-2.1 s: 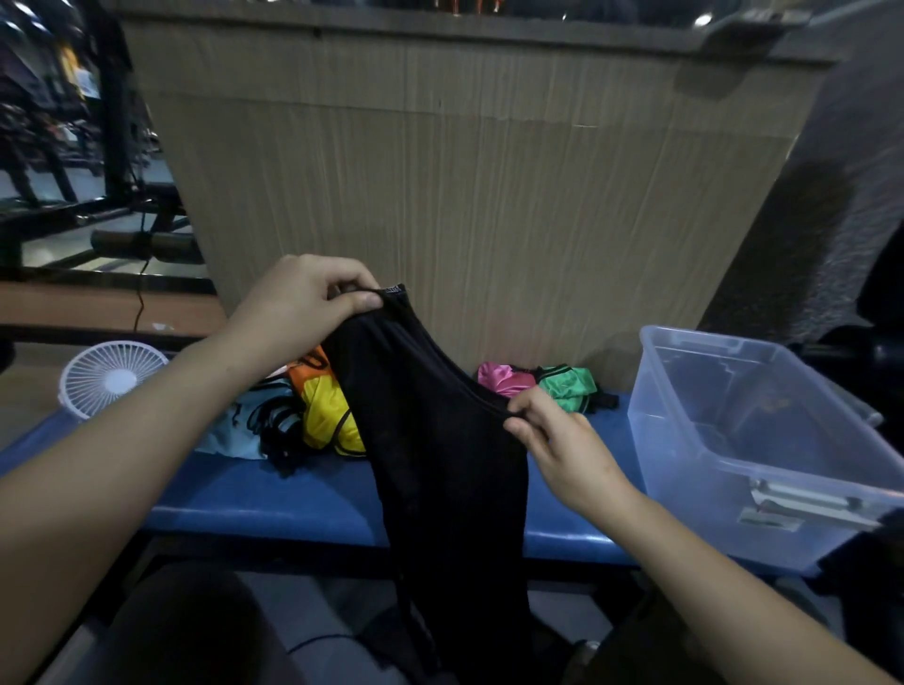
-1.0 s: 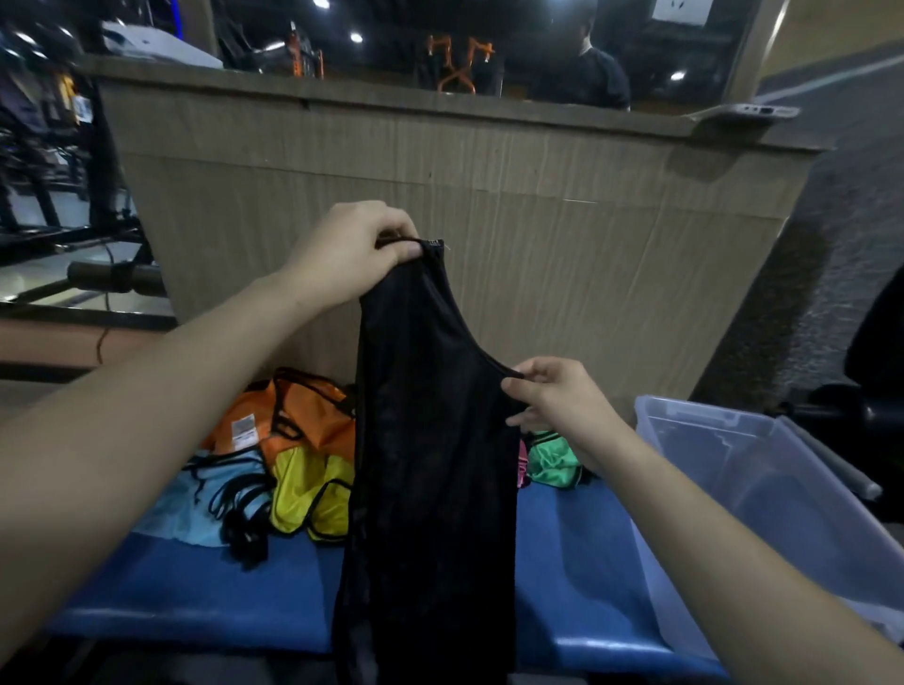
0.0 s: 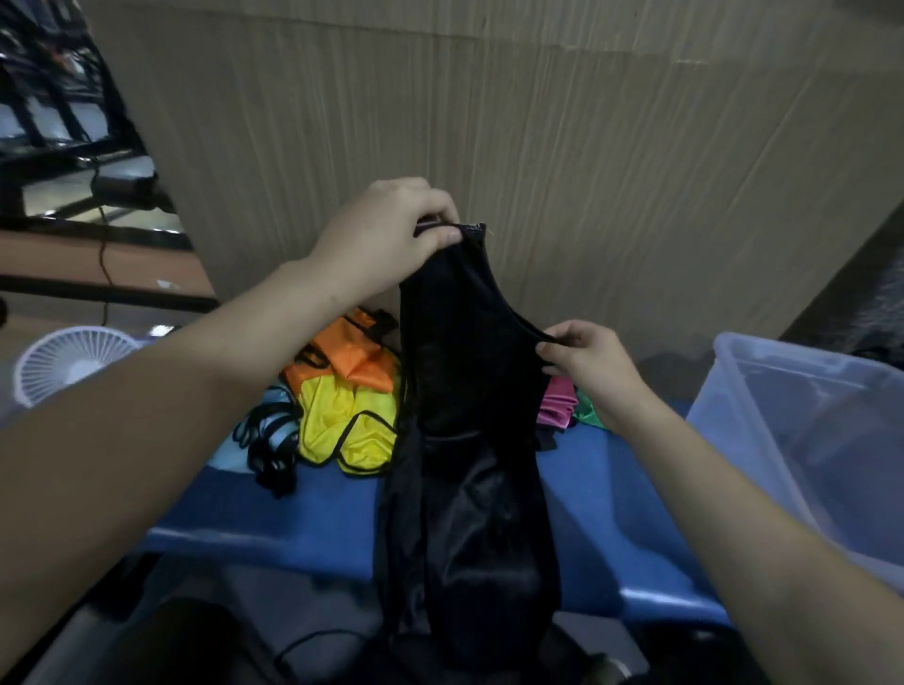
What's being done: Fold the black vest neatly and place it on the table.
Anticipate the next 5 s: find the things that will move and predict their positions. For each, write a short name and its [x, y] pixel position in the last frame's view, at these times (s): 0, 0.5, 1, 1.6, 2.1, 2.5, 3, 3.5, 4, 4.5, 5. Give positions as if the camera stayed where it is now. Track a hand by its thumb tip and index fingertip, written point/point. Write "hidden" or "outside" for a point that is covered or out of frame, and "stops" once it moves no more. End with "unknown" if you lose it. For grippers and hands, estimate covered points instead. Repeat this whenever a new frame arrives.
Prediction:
black vest: [469, 452] [466, 547] [469, 534] [474, 536] [469, 522] [476, 513] [504, 567] [493, 491] [485, 471] [489, 511] [493, 533]
left hand: [459, 229]/[456, 230] [477, 439]/[474, 433] outside/[459, 668] [453, 461]/[457, 452] [435, 451]/[426, 429] [434, 430]/[428, 403] [436, 486]/[428, 454] [448, 388]/[441, 368] [446, 373]/[439, 361] [448, 463]/[441, 449] [442, 579]/[436, 563]
right hand: [540, 349]/[540, 348] [548, 451]/[547, 443] [555, 545]/[536, 538] [544, 455]/[519, 447] [509, 464]/[505, 438] [530, 448]/[542, 435] [626, 512]/[608, 497] [564, 396]/[573, 407] [535, 389]/[535, 387] [561, 459]/[555, 448] [568, 553]/[557, 544]

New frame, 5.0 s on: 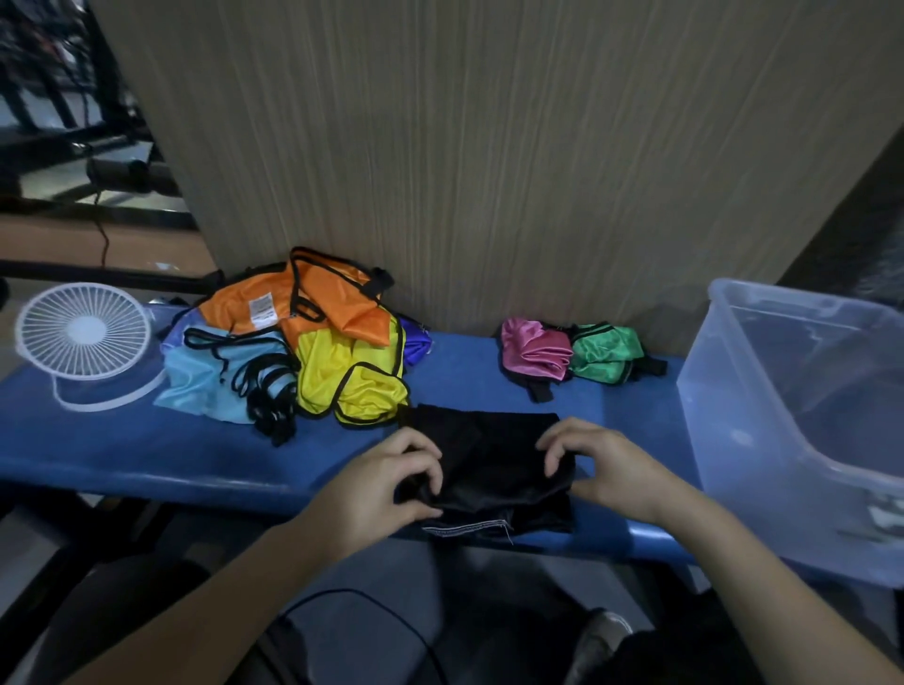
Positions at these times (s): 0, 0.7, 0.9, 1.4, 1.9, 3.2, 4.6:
black vest: [489, 469] [488, 473] [481, 475] [477, 480] [481, 480] [492, 433] [481, 453]
left hand: [439, 512]/[433, 496] [442, 432]/[444, 427] [457, 450]/[457, 403] [457, 473]/[444, 408] [432, 429]/[426, 398] [435, 407]/[445, 396] [459, 419]/[455, 389]
right hand: [563, 488]/[551, 476] [545, 434]/[536, 421] [501, 459]/[505, 410] [501, 475]/[498, 418] [518, 445]/[516, 403] [551, 430]/[549, 415] [508, 439]/[521, 402]

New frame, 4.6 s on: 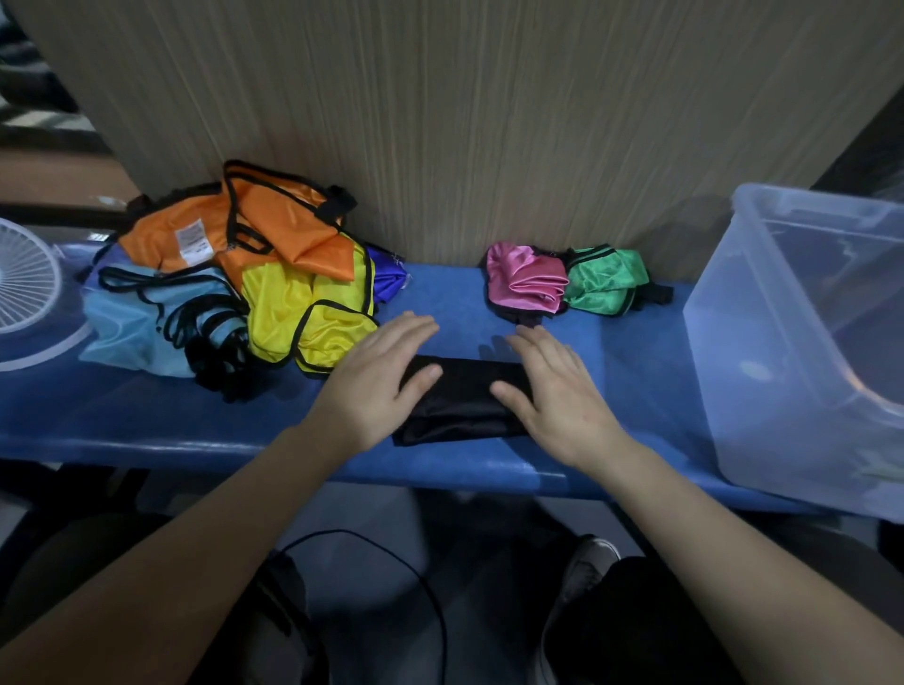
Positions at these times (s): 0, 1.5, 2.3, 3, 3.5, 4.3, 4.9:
black vest: [463, 400] [462, 424] [472, 407] [465, 382] [470, 398] [454, 396] [452, 357]
left hand: [436, 363]/[433, 328] [467, 392]/[463, 357] [453, 375]/[448, 354] [434, 363]/[441, 343] [430, 382]/[439, 396] [453, 401]/[435, 357] [450, 372]/[440, 340]
right hand: [494, 384]/[509, 341] [522, 387]/[540, 420] [490, 389]/[501, 360] [499, 376]/[494, 325] [512, 401]/[483, 361] [476, 435]/[457, 382] [466, 408]/[458, 363]

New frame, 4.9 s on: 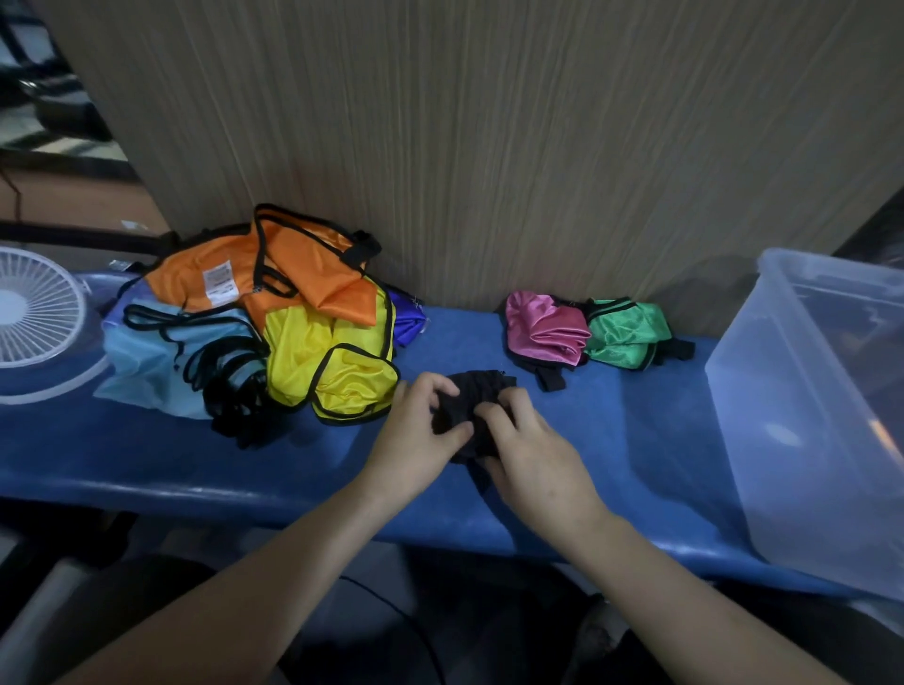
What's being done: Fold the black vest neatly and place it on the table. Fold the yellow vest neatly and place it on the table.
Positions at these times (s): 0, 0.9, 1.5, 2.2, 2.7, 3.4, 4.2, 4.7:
black vest: [472, 410] [474, 320] stops
yellow vest with black trim: [332, 360] [332, 360] [332, 360] [337, 358] [337, 366] [393, 396] [387, 439] [418, 473]
left hand: [469, 425]/[461, 393] [475, 350]/[470, 333] [466, 354]/[466, 333] [338, 396]/[333, 362] [331, 412]/[318, 380] [385, 447]/[377, 446] [501, 558]/[516, 553] [390, 434]/[398, 428]
right hand: [485, 464]/[479, 417] [479, 362]/[478, 330] [476, 373]/[473, 334] [386, 395]/[397, 363] [384, 399]/[387, 384] [486, 439]/[493, 437] [381, 428]/[396, 389] [424, 430]/[422, 410]

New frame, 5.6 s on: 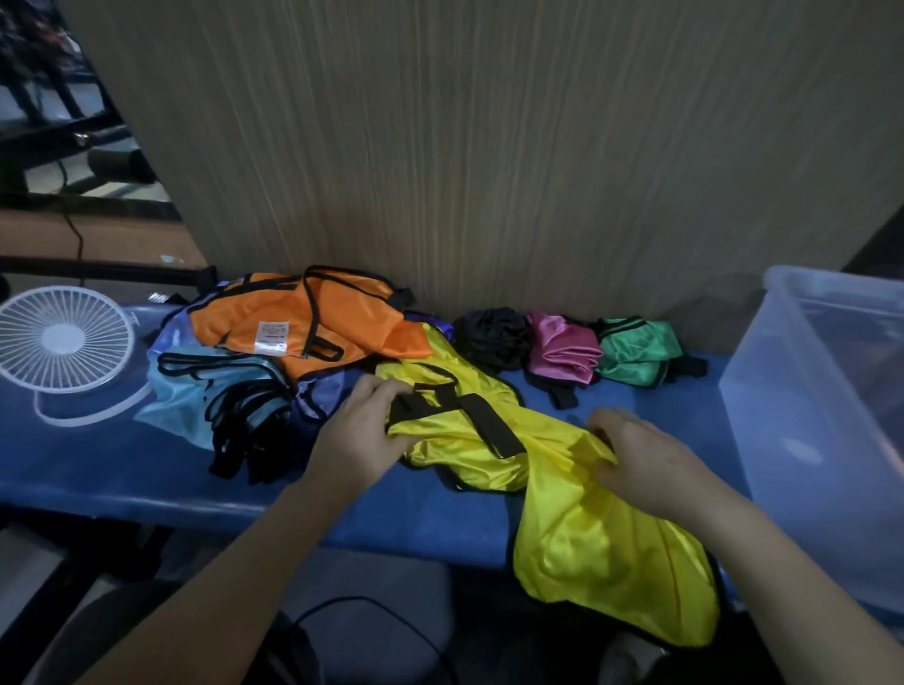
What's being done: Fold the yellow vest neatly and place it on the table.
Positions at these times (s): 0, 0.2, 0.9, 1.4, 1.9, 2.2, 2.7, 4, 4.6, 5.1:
yellow vest with black trim: [544, 473] [539, 482] [531, 495] [531, 484] [525, 493] [539, 488] [526, 474] [520, 481] [515, 462] [514, 463]
left hand: [420, 437]/[412, 392] [439, 456]/[432, 416] [442, 458]/[454, 415] [422, 407]/[431, 408] [461, 399]/[467, 384] [478, 441]/[474, 378] [448, 383]/[457, 382] [424, 406]/[405, 441] [425, 391]/[437, 412] [433, 405]/[439, 413]
right hand: [596, 468]/[586, 443] [531, 451]/[529, 411] [516, 443]/[513, 418] [559, 387]/[558, 374] [474, 444]/[479, 377] [525, 408]/[515, 387] [537, 390]/[517, 342] [557, 396]/[551, 357] [440, 470]/[438, 448] [440, 473]/[440, 448]

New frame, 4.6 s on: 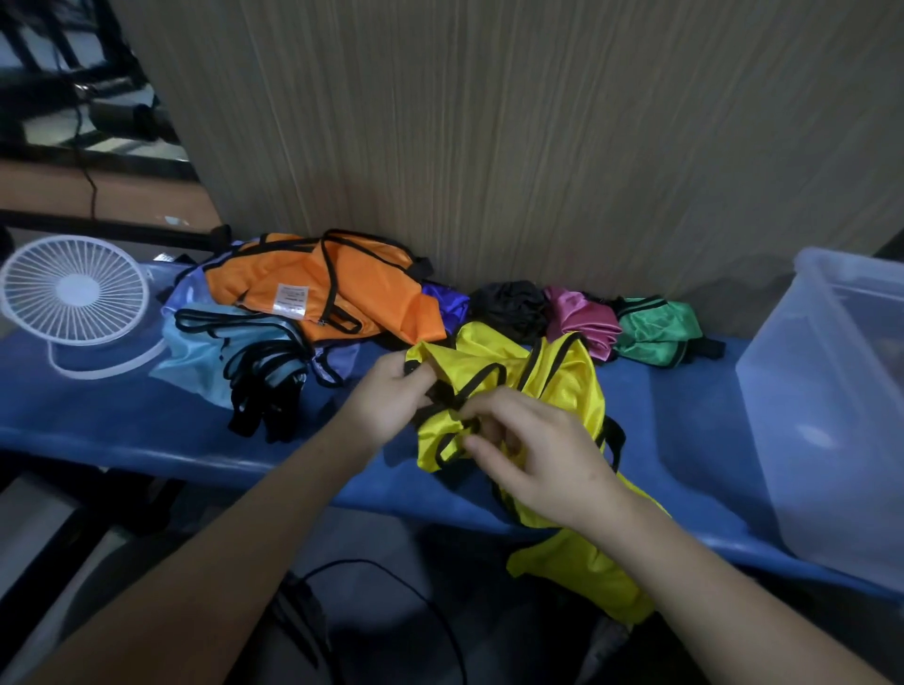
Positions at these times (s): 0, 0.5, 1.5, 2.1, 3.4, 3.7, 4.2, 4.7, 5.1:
yellow vest with black trim: [540, 431] [539, 432] [546, 458] [576, 506] [609, 641] outside hidden outside [509, 570]
left hand: [448, 358]/[460, 379] [457, 372]/[464, 379] [443, 353]/[444, 359] [355, 239]/[360, 237] [472, 378]/[558, 389] [496, 291]/[417, 373] unknown
right hand: [466, 435]/[463, 413] [464, 438]/[464, 414] [536, 410]/[538, 398] [769, 343]/[753, 373] [819, 367]/[820, 359] outside unknown

